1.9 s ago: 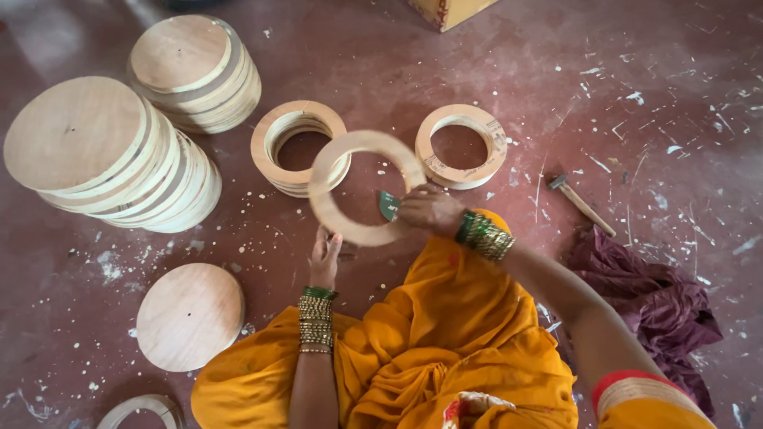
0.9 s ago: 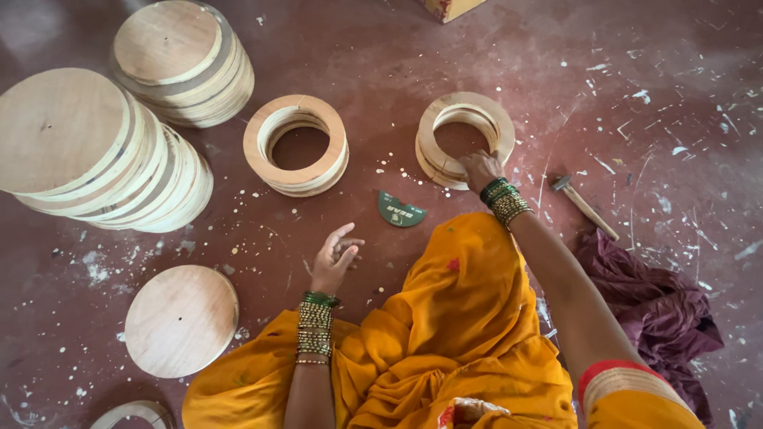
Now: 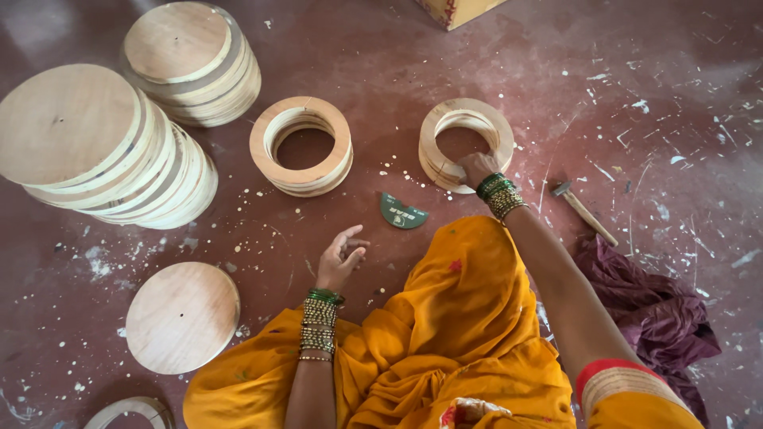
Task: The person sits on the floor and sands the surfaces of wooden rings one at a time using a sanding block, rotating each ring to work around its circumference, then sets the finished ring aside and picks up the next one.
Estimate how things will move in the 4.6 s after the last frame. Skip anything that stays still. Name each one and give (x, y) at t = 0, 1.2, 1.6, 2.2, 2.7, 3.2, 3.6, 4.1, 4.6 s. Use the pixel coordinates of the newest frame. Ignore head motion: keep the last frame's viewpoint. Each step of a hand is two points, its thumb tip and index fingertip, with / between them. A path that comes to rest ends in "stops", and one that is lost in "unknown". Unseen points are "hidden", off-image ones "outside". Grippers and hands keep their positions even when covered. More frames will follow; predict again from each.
peach-toned wooden ring: (300, 139) (300, 139) (300, 139) (300, 139) (300, 139) (300, 139) (300, 139) (318, 161) (313, 219)
left hand: (361, 249)/(358, 226) (366, 251)/(362, 225) (368, 253)/(363, 226) (369, 256)/(364, 227) (368, 258)/(363, 228) (371, 254)/(366, 227) (376, 269)/(367, 244) (325, 209)/(312, 207) (318, 224)/(307, 211)
right hand: (455, 179)/(453, 164) (455, 192)/(458, 166) (449, 184)/(455, 167) (446, 184)/(452, 164) (442, 186)/(450, 164) (412, 191)/(417, 137) (324, 192)/(301, 147) (343, 196)/(335, 186) (364, 217)/(363, 213)

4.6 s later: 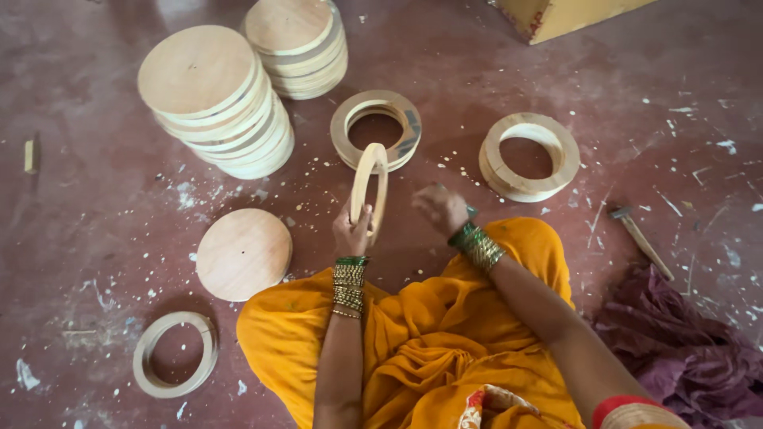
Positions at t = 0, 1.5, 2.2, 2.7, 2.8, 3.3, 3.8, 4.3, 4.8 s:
peach-toned wooden ring: (370, 194) (394, 213) (398, 216) (402, 217) (403, 216) (396, 218) stops
green half-round sandpaper piece: hidden (441, 164) (438, 181) (442, 178) (445, 186) (408, 190) (411, 193) (439, 194) (426, 181)
left hand: (370, 204)/(363, 191) (387, 218)/(383, 209) (387, 224)/(381, 213) (391, 227)/(385, 213) (394, 229)/(390, 213) (385, 222)/(378, 205) (387, 225)/(376, 200) (386, 222)/(377, 207) (382, 226)/(374, 208)
right hand: (413, 207)/(413, 203) (429, 180)/(434, 151) (428, 179)/(438, 193) (429, 178)/(434, 185) (437, 175)/(440, 197) (391, 214)/(394, 190) (396, 218)/(399, 192) (436, 181)/(440, 203) (415, 188)/(425, 188)

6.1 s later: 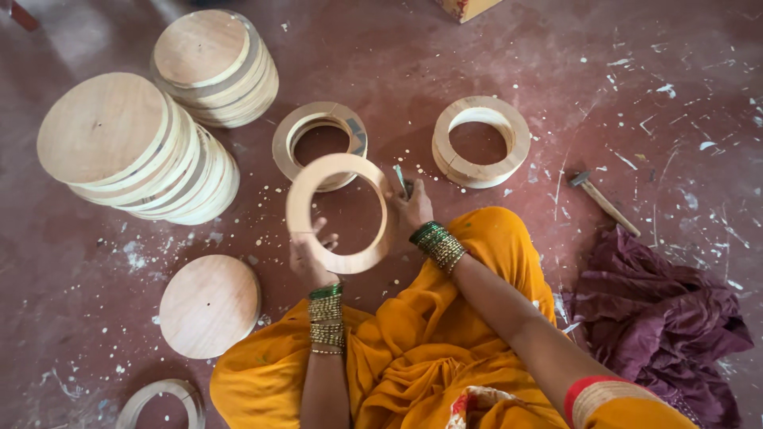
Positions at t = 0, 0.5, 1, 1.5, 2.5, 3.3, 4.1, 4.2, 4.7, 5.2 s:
peach-toned wooden ring: (341, 213) (329, 198) (477, 124) (488, 129) stops
green half-round sandpaper piece: (402, 181) (396, 187) (549, 119) (553, 122) (506, 119) (449, 141) (448, 140) (448, 140) (452, 139) (415, 161)
left hand: (299, 236)/(300, 221) (288, 238)/(286, 216) (332, 228)/(324, 207) (339, 234)/(330, 215) (347, 233)/(339, 213) (364, 235)/(354, 209) (365, 237)/(353, 210) (365, 236)/(354, 211) (365, 236)/(354, 211) (373, 236)/(363, 211)
right hand: (384, 192)/(404, 186) (380, 202)/(388, 190) (527, 122)/(532, 114) (532, 118)/(538, 109) (492, 131)/(512, 112) (442, 166)/(459, 132) (451, 157)/(460, 134) (451, 157)/(460, 133) (442, 149)/(462, 127) (408, 170)/(420, 153)

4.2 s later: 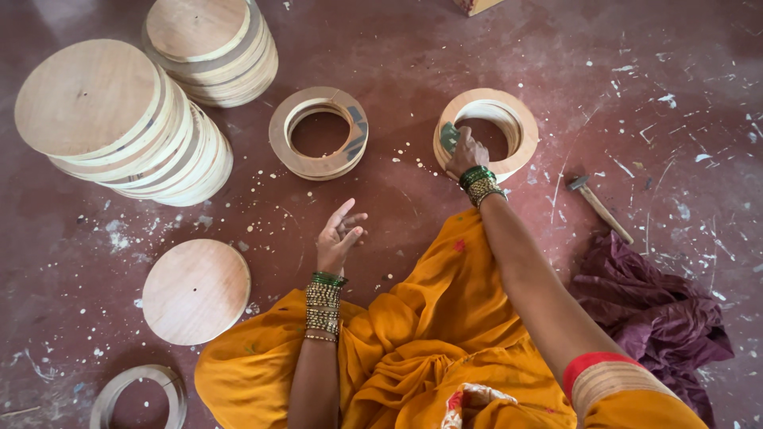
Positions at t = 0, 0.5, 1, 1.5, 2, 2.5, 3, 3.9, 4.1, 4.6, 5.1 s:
wooden ring with dark patches: (318, 130) (318, 130) (318, 130) (318, 130) (332, 172) (342, 226) (350, 229) (355, 226) stops
green half-round sandpaper piece: (448, 136) (453, 135) (414, 155) (396, 172) (401, 167) (390, 180) (362, 198) (363, 248) (365, 196) (361, 253) (380, 226)
left hand: (360, 228)/(349, 202) (360, 228)/(349, 202) (366, 228)/(359, 203) (340, 165)/(330, 132) (352, 199)/(347, 180) (325, 209)/(323, 210) (343, 187)/(339, 179) (352, 177)/(335, 169) (356, 178)/(338, 172) (356, 177)/(339, 169) (346, 186)/(345, 169)
right hand: (450, 153)/(461, 130) (442, 144)/(463, 123) (407, 163)/(420, 148) (392, 181)/(401, 167) (395, 175)/(400, 156) (393, 190)/(382, 167) (374, 201)/(345, 195) (357, 248)/(332, 243) (368, 205)/(345, 195) (362, 266)/(344, 258) (365, 207)/(358, 212)

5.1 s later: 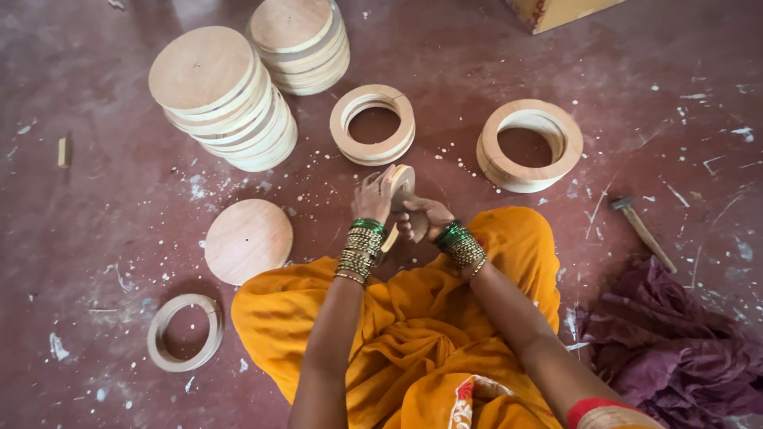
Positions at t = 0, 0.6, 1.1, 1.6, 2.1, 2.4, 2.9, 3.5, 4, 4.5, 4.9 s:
green half-round sandpaper piece: (414, 217) (409, 211) (394, 247) (418, 196) (396, 241) (434, 177) (422, 183) (394, 193) (426, 181) (408, 190) (415, 192)
left hand: (389, 178)/(392, 163) (387, 179)/(389, 165) (398, 163)/(398, 156) (410, 166)/(410, 157) (388, 162)/(387, 167) (390, 199)/(380, 190) (399, 214)/(396, 194) (386, 214)/(382, 195) (403, 224)/(393, 193) (398, 220)/(391, 193) (395, 222)/(385, 196)
right hand: (402, 197)/(395, 201) (399, 193)/(391, 196) (396, 263)/(385, 242) (420, 200)/(405, 182) (403, 260)/(393, 253) (429, 191)/(426, 158) (426, 191)/(414, 168) (405, 206)/(382, 182) (427, 198)/(417, 174) (412, 203)/(404, 176) (422, 213)/(408, 192)

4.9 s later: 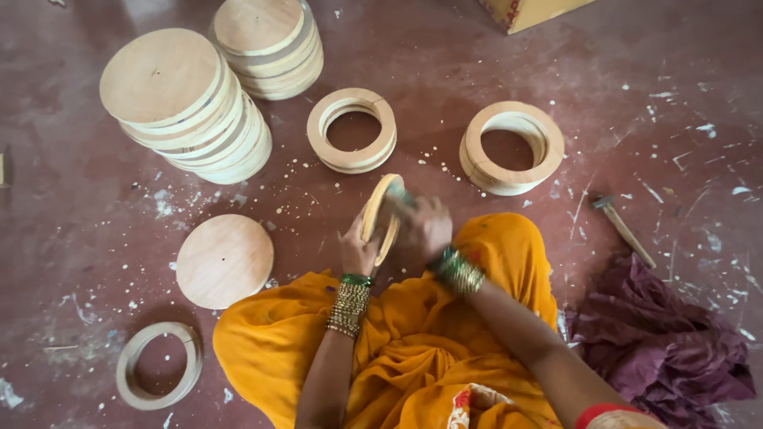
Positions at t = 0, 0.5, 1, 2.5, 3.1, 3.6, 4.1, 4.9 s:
wooden ring with dark patches: (383, 220) (397, 218) (390, 221) (437, 182) (527, 138) stops
green half-round sandpaper piece: (399, 198) (426, 195) (407, 181) (456, 192) (488, 126) (486, 130) (517, 140) (500, 155)
left hand: (380, 229)/(368, 203) (392, 239)/(384, 211) (390, 226)/(379, 208) (406, 249)/(405, 219) (404, 250)/(408, 219) (408, 254)/(412, 223) (407, 254)/(410, 222) (404, 252)/(404, 219)
right hand: (407, 219)/(392, 198) (423, 194)/(416, 173) (415, 198)/(399, 170) (462, 175)/(454, 169) (476, 144)/(489, 112) (477, 135)/(488, 116) (504, 149)/(521, 128) (491, 174)/(506, 145)

